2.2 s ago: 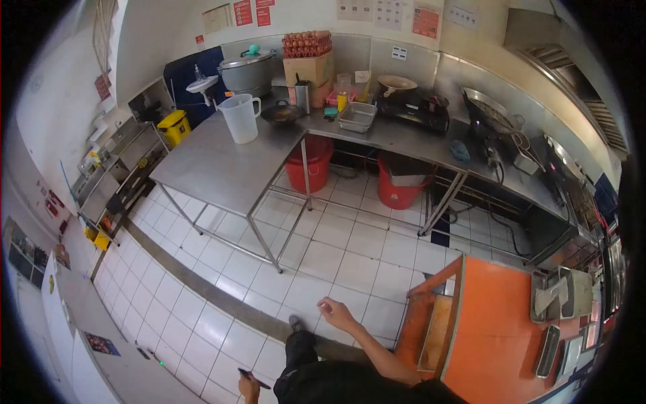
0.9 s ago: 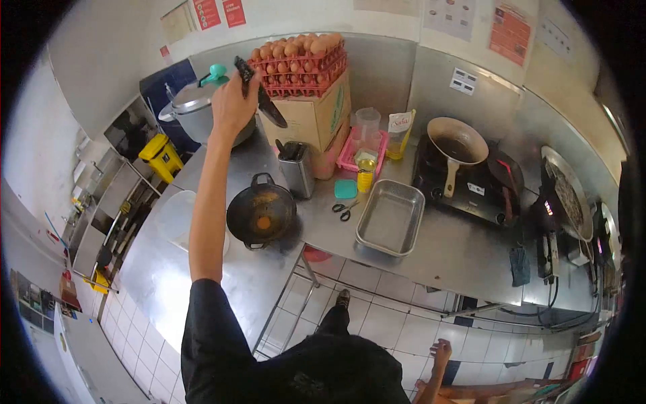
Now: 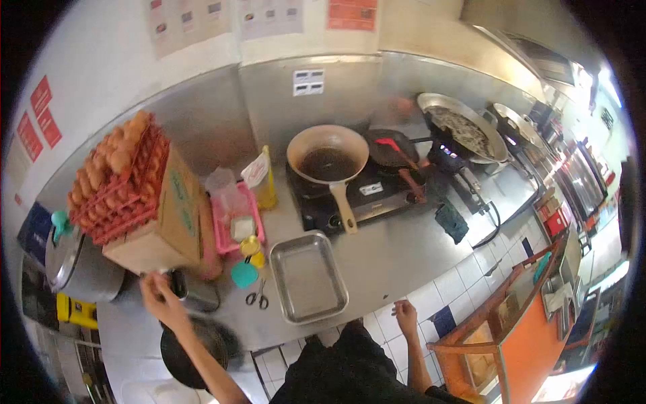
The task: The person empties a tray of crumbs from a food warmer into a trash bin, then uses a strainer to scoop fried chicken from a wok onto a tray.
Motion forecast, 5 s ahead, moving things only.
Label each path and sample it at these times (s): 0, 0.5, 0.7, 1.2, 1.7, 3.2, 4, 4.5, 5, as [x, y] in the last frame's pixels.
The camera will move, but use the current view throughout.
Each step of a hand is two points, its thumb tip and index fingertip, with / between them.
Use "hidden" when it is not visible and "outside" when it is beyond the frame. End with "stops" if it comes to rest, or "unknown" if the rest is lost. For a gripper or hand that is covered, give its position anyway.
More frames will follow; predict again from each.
small mesh strainer: hidden hidden hidden hidden hidden [501, 131] [521, 123] [505, 132] [474, 121]
left hand: [159, 275]/[160, 272] [348, 201]/[355, 201] [353, 203]/[355, 200] [401, 264]/[400, 266] [507, 240]/[507, 241] [504, 144]/[506, 145] [526, 144]/[523, 141] [504, 143]/[502, 142] [476, 137]/[473, 132]
right hand: [398, 300]/[395, 301] [426, 185]/[418, 187] [419, 183]/[413, 187] [455, 270]/[449, 272] [504, 296]/[501, 296] [530, 189]/[527, 190] [522, 199]/[519, 201] [523, 206]/[522, 208] [526, 200]/[526, 202]

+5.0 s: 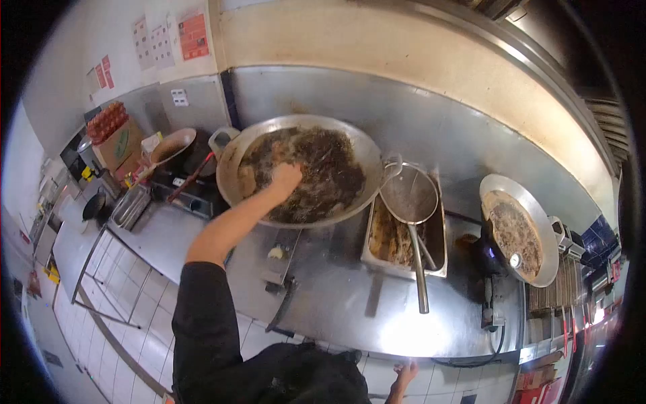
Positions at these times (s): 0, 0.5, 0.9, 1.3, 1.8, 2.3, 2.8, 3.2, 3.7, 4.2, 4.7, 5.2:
small mesh strainer: [306, 154] [286, 175] [241, 167] [245, 165] [293, 162] [313, 169] [315, 166] [348, 182] [334, 164] [291, 181] [317, 195] [316, 162]
left hand: [287, 177]/[291, 169] [232, 193]/[244, 179] [190, 184]/[200, 171] [208, 175]/[214, 174] [263, 172]/[264, 173] [272, 180]/[278, 172] [259, 177]/[270, 163] [304, 187]/[306, 184] [292, 178]/[298, 170] [247, 197]/[248, 190] [287, 201]/[285, 199] [285, 180]/[286, 175]
right hand: [410, 356]/[406, 358] [395, 347]/[392, 348] [405, 349]/[401, 351] [392, 385]/[389, 386] [386, 382]/[383, 383] [385, 382]/[383, 382] [384, 381]/[382, 381] [378, 373]/[376, 373] [375, 370]/[373, 370] [373, 362]/[371, 362] stops

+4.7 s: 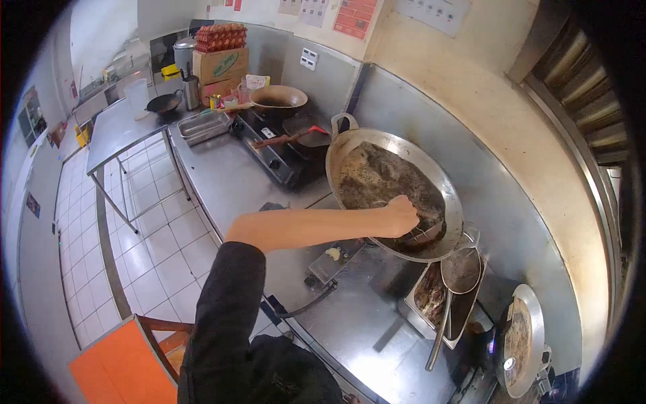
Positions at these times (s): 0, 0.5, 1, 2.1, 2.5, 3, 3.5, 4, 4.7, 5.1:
small mesh strainer: [426, 234] [427, 202] [422, 204] [376, 196] [392, 199] [432, 213] [556, 318] [532, 323] [548, 344] [553, 351]
large long-handled strainer: [461, 266] [461, 266] [461, 266] [459, 285] [490, 285] [551, 307] [547, 366] [538, 372] [533, 375] [531, 370]
fried chicken pieces: hidden hidden hidden hidden hidden hidden [517, 355] [517, 355] [531, 364] [551, 382]
left hand: [398, 224]/[397, 221] [393, 200]/[395, 196] [369, 194]/[383, 186] [331, 254]/[330, 243] [350, 267]/[348, 256] [388, 284]/[388, 277] [525, 326]/[519, 330] [519, 331]/[517, 329] [536, 344]/[533, 342] [541, 353]/[542, 347]
right hand: [349, 386]/[346, 385] [348, 390]/[344, 389] outside [389, 360]/[387, 361] [399, 370]/[401, 368] [467, 394]/[465, 389] outside outside outside outside

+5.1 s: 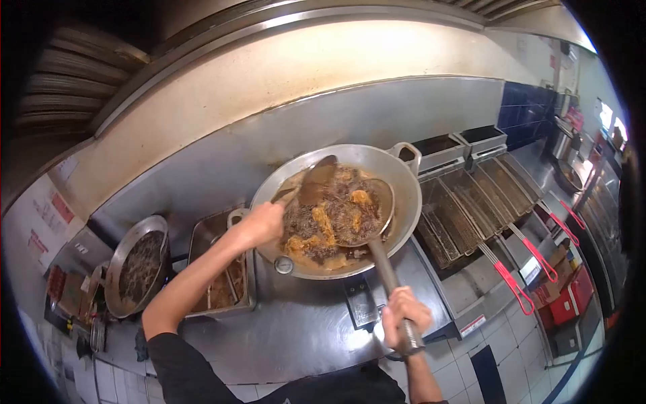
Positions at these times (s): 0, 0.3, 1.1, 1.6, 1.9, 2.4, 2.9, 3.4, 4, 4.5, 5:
small mesh strainer: [318, 180] [267, 214] [304, 192] [317, 186] [277, 180] [308, 172] [323, 163] [351, 170] [322, 166] [313, 174] [295, 172]
large long-handled strainer: [361, 212] [369, 212] [346, 220] [347, 211] [350, 212] [349, 210] [349, 210] [349, 207] [342, 204] [330, 202] [330, 203]
fried chicken pieces: [328, 222] [335, 225] [320, 216] [332, 214] [328, 211] [329, 209] [332, 199] [337, 204] [333, 199] [325, 202] [328, 203]
left hand: [276, 221]/[281, 208] [240, 241]/[238, 243] [281, 222]/[280, 227] [279, 217]/[280, 214] [256, 211]/[255, 207] [279, 200]/[285, 192] [281, 184]/[289, 175] [308, 188]/[314, 182] [269, 195]/[280, 179] [267, 205]/[273, 195] [244, 231]/[249, 212]
right hand: [384, 305]/[394, 322] [401, 313]/[417, 328] [315, 327]/[329, 344] [301, 314]/[313, 329] [310, 317]/[319, 331] [295, 315]/[305, 327] [322, 308]/[331, 323] [322, 306]/[329, 320] [336, 300]/[338, 310] [318, 296]/[321, 302] [332, 301]/[320, 295]

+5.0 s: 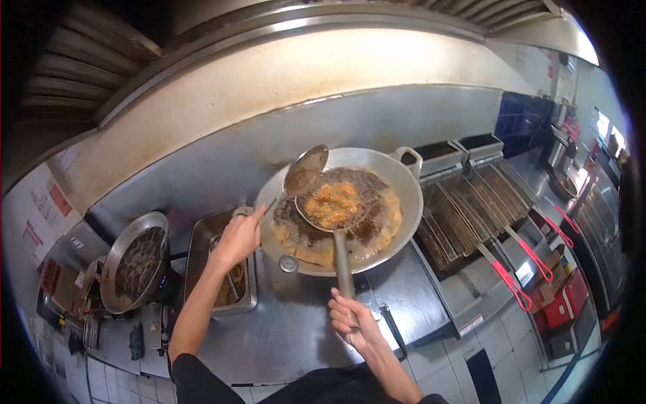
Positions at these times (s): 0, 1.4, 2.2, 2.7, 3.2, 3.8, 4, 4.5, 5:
small mesh strainer: [306, 170] [210, 198] [185, 279] [191, 285] hidden hidden hidden hidden hidden
large long-handled strainer: [332, 204] [335, 203] [346, 204] [350, 197] [350, 197] [350, 197] [350, 197] hidden hidden
fried chicken pieces: [333, 203] [334, 201] [345, 202] [350, 196] [350, 196] [350, 196] [350, 196] hidden hidden
left hand: [255, 224]/[260, 206] [201, 276]/[202, 260] [201, 328]/[198, 319] [198, 316]/[201, 315] [240, 320]/[230, 309] outside/[443, 401] [482, 389]/[483, 384] [556, 345]/[556, 343] [590, 308]/[590, 305]
right hand: [342, 294]/[331, 288] [320, 315]/[317, 311] [293, 302]/[284, 297] [317, 315]/[292, 310] outside outside [519, 402]/[519, 399] unknown

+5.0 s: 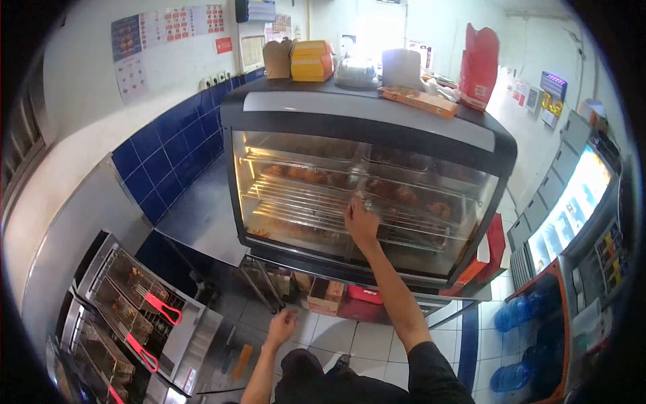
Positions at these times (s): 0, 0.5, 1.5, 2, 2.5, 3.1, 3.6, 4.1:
food warmer sliding glass door: [299, 192] [390, 214] [422, 222] [422, 222] [422, 222] hidden hidden hidden
metal tray with crumbs: [295, 232] [288, 223] [298, 223] [292, 262] [321, 320] [340, 337] [264, 396] [263, 383]
left hand: [293, 315]/[294, 308] [263, 219]/[268, 218] [272, 239]/[278, 243] [230, 246]/[241, 256] [260, 319]/[255, 325] [313, 287]/[309, 286] [303, 372]/[306, 368] [300, 375]/[303, 372]
right hand: [350, 207]/[357, 200] [443, 225]/[449, 232] [298, 237]/[302, 238] [320, 264]/[323, 259] [358, 359]/[362, 361] [285, 386]/[284, 384] [210, 373]/[210, 365] [219, 368]/[218, 360]

